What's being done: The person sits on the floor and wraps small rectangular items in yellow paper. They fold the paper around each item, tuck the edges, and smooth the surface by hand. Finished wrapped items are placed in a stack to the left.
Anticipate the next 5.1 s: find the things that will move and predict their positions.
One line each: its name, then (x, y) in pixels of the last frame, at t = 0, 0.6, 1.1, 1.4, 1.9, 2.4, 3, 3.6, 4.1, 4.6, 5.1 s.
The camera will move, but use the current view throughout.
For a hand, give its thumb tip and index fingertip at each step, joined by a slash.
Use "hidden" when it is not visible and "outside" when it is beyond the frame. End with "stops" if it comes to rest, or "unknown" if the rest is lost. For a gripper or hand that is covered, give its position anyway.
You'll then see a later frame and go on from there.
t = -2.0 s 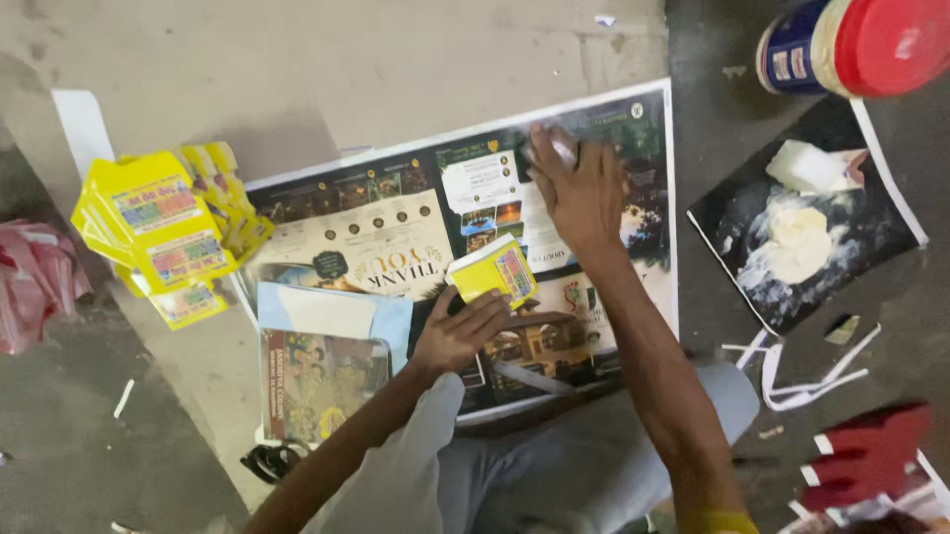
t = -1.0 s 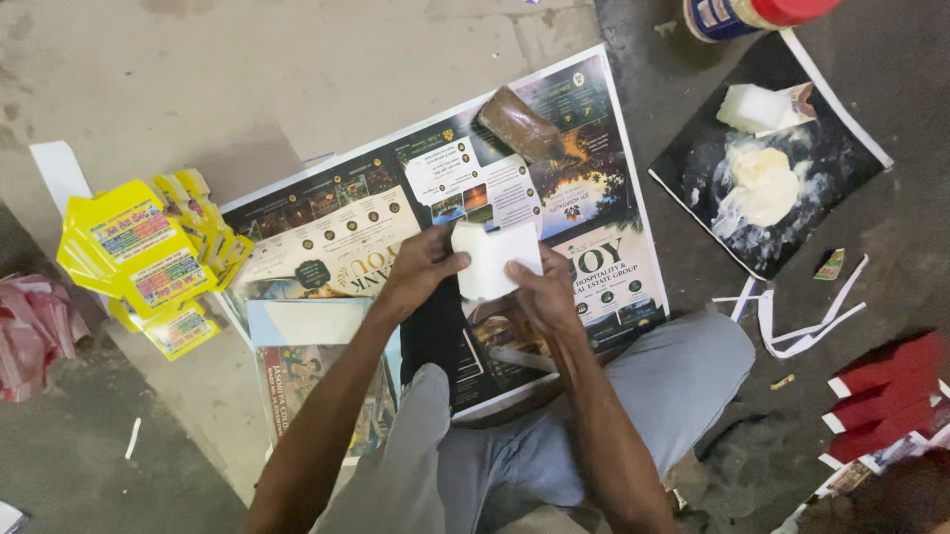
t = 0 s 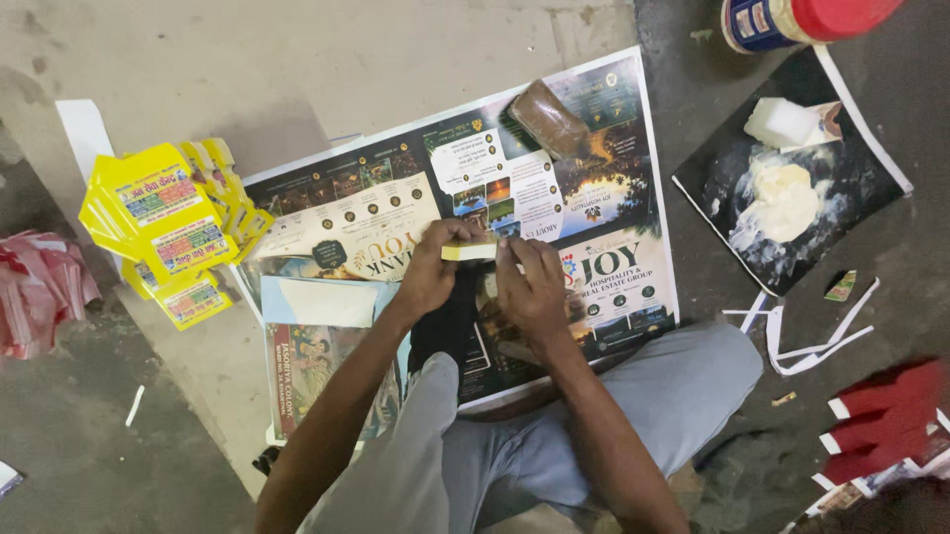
stack of folded yellow and white paper wrappers: (475, 252) (497, 261) (472, 264) (465, 291) (477, 285) (477, 280) (491, 216) (506, 254) (507, 260) (487, 260) (492, 281)
left hand: (449, 262)/(466, 236) (482, 245)/(456, 229) (481, 270)/(469, 286) (469, 277)/(470, 288) (461, 274)/(463, 281) (463, 324)/(470, 281) (517, 273)/(518, 232) (526, 308)/(526, 244) (527, 306)/(515, 232) (502, 307)/(439, 233) (504, 303)/(529, 208)
right hand: (495, 259)/(500, 243) (508, 266)/(521, 270) (481, 294)/(489, 259) (457, 303)/(443, 246) (471, 303)/(451, 244) (473, 301)/(450, 242) (533, 227)/(518, 259) (643, 243)/(597, 242) (550, 201)/(546, 202) (483, 264)/(498, 255) (507, 254)/(525, 236)

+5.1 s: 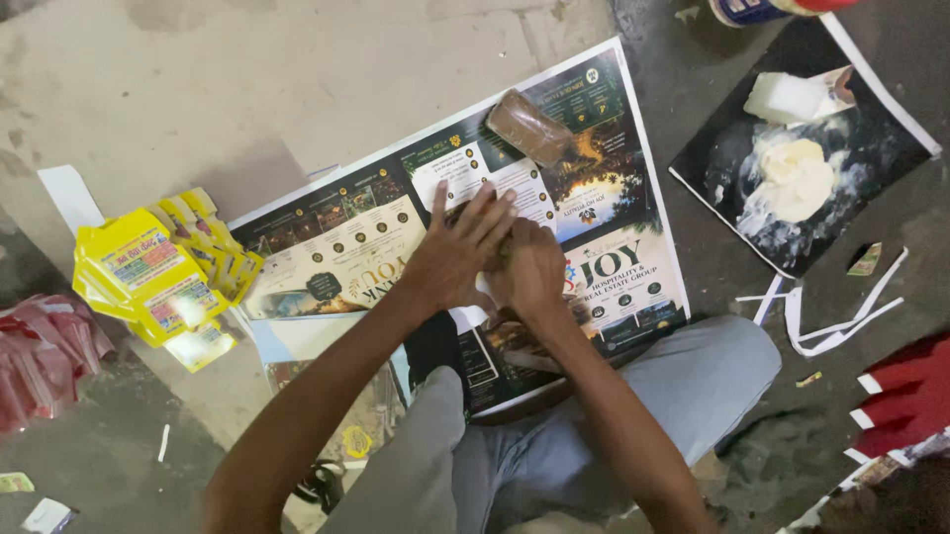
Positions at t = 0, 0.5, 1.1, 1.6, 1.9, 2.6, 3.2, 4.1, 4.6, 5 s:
stack of folded yellow and white paper wrappers: (475, 294) (495, 259) (448, 266) (446, 264) (462, 256) (450, 265) (473, 262) (463, 259) (462, 258) (472, 269)
brown pressing block: (530, 129) (530, 129) (530, 129) (530, 129) (522, 117) (461, 197) (509, 252) (520, 218) (458, 153) (457, 154)
left hand: (489, 314)/(505, 216) (506, 314)/(503, 230) (512, 317)/(507, 259) (501, 329)/(505, 254) (495, 311)/(511, 253) (509, 323)/(516, 252) (481, 311)/(489, 222) (520, 328)/(526, 265) (514, 325)/(526, 269) (434, 264)/(433, 248)
right hand: (488, 265)/(504, 245) (552, 215)/(535, 228) (450, 241)/(451, 217) (374, 200)/(339, 162) (470, 125)/(505, 56) (442, 227)/(417, 209) (498, 267)/(521, 227) (498, 246)/(517, 199) (470, 185)/(456, 146) (478, 260)/(496, 236)

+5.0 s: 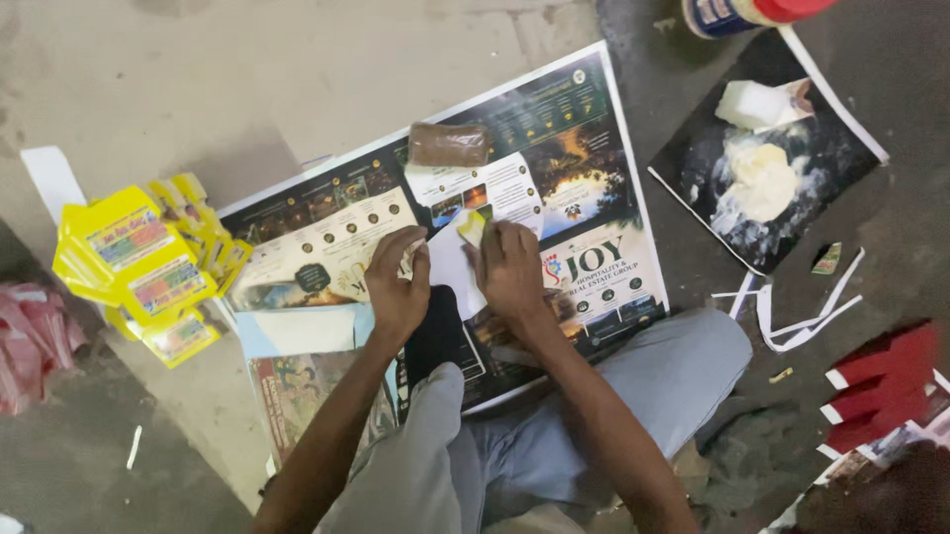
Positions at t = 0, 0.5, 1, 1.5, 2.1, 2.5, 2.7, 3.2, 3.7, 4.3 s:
stack of folded yellow and white paper wrappers: (460, 257) (444, 268) (452, 253) (461, 259) (464, 276) (477, 267) (477, 262) (485, 253) (480, 257) (466, 243)
left hand: (423, 250)/(423, 235) (442, 275)/(453, 247) (455, 254)/(447, 233) (447, 262)/(443, 247) (448, 265)/(454, 253) (461, 276)/(454, 247) (470, 252)/(467, 221) (461, 252)/(459, 216) (483, 289)/(472, 250) (467, 285)/(461, 267)
right hand: (466, 248)/(485, 225) (467, 279)/(470, 255) (470, 267)/(484, 223) (467, 256)/(474, 240) (468, 275)/(483, 245) (483, 279)/(494, 265) (476, 281)/(492, 289) (493, 277)/(501, 267) (487, 260)/(497, 257) (479, 272)/(484, 261)

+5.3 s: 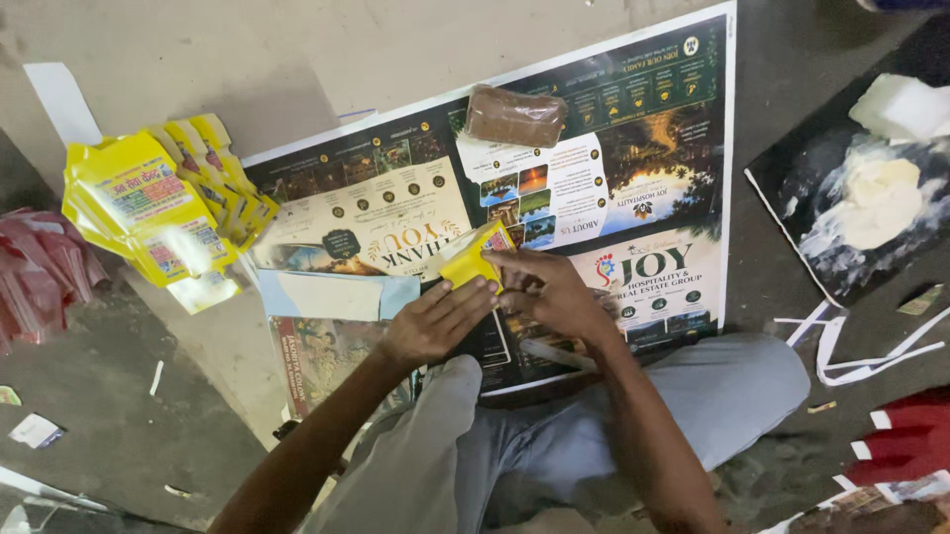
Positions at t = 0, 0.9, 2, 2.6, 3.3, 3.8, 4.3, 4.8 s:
stack of folded yellow and white paper wrappers: (479, 260) (504, 233) (511, 227) (512, 228) (508, 232) (503, 241) (498, 247) (531, 251)
brown pressing block: (515, 117) (515, 117) (515, 117) (515, 117) (515, 117) (567, 231) (542, 194) (583, 258)
left hand: (469, 314)/(493, 297) (540, 275)/(535, 270) (534, 279)/(557, 243) (535, 284)/(567, 243) (544, 297)/(566, 242) (546, 298)/(560, 264) (519, 281)/(528, 258) (511, 236)/(544, 202)
right hand: (501, 304)/(487, 256) (531, 231)/(537, 222) (576, 140)/(559, 170) (701, 262)/(654, 263) (535, 126)/(571, 64) (524, 198)/(523, 177) (519, 221)/(534, 174) (565, 263)/(599, 231)

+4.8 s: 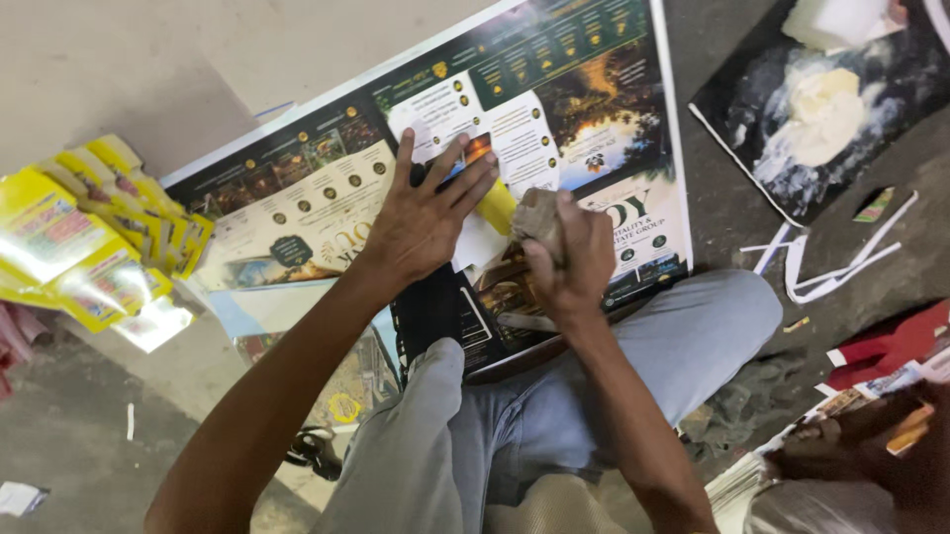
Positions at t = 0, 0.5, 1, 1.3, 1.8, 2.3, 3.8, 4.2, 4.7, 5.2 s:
stack of folded yellow and white paper wrappers: (487, 223) (478, 211) (463, 212) (446, 225) (464, 221) (493, 205) (479, 205) (482, 195) (451, 198) (445, 230)
brown pressing block: (540, 221) (525, 218) (582, 157) (456, 148) (480, 78) (480, 78) (518, 183) (494, 228) (538, 195) (426, 164)
left hand: (464, 211)/(491, 170) (478, 259)/(499, 169) (518, 265)/(523, 220) (513, 272)/(527, 231) (446, 266)/(455, 250) (501, 254)/(504, 153) (486, 261)/(497, 161) (489, 267)/(497, 157) (507, 257)/(515, 182) (517, 262)/(531, 227)
right hand: (521, 229)/(547, 191) (509, 230)/(525, 184) (565, 186)/(604, 135) (447, 159)/(427, 138) (476, 229)/(487, 213) (484, 215)/(524, 151) (494, 203)/(528, 154) (488, 235)/(515, 182) (520, 207)/(553, 147) (421, 185)/(385, 164)

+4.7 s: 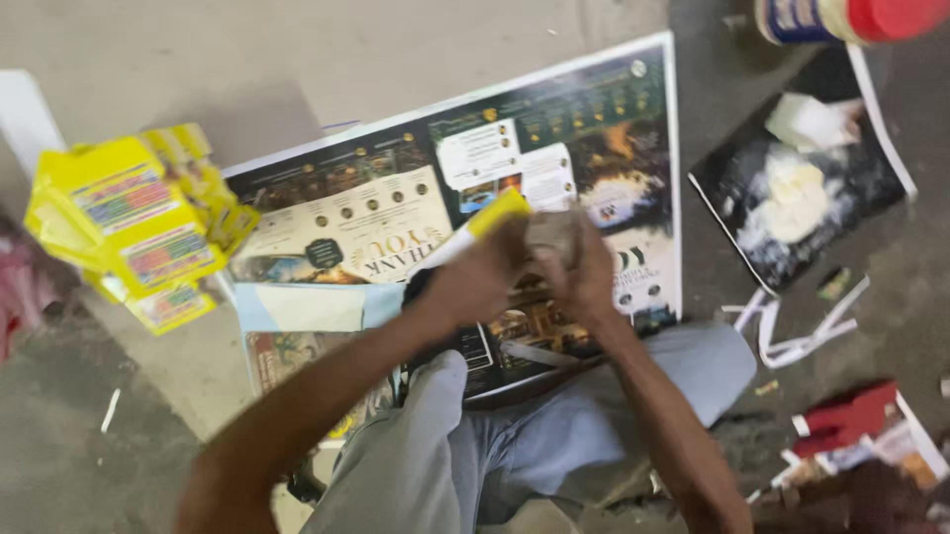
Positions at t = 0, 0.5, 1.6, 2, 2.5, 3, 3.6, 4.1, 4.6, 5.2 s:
stack of folded yellow and white paper wrappers: (478, 227) (462, 259) (496, 241) (566, 174) (616, 50) stops
brown pressing block: (552, 236) (460, 195) (503, 93) stops
bunch of flat yellow printed wrappers: hidden hidden hidden hidden hidden (163, 81) (237, 81) (406, 131) (493, 223) (546, 209)
small bunch of flat yellow printed wrappers: (137, 215) (137, 215) (137, 215) (137, 215) (137, 215) (137, 215) (114, 199) (284, 173) (468, 235) (551, 206)
left hand: (517, 287)/(534, 221) (522, 296)/(538, 266) (482, 243)/(497, 173) (427, 249)/(430, 211) (261, 304)/(245, 296) (252, 241)/(171, 211) (189, 237)/(162, 210) (321, 237)/(312, 196) (485, 294)/(495, 272) (446, 238)/(424, 227)
right hand: (536, 244)/(571, 196) (451, 213)/(426, 189) (497, 241)/(541, 209) (608, 147)/(610, 124) (563, 143)/(573, 117) (471, 265)/(472, 246) (291, 186)/(260, 91) (433, 149)/(438, 125) (501, 232)/(494, 222) (558, 229)/(567, 201)

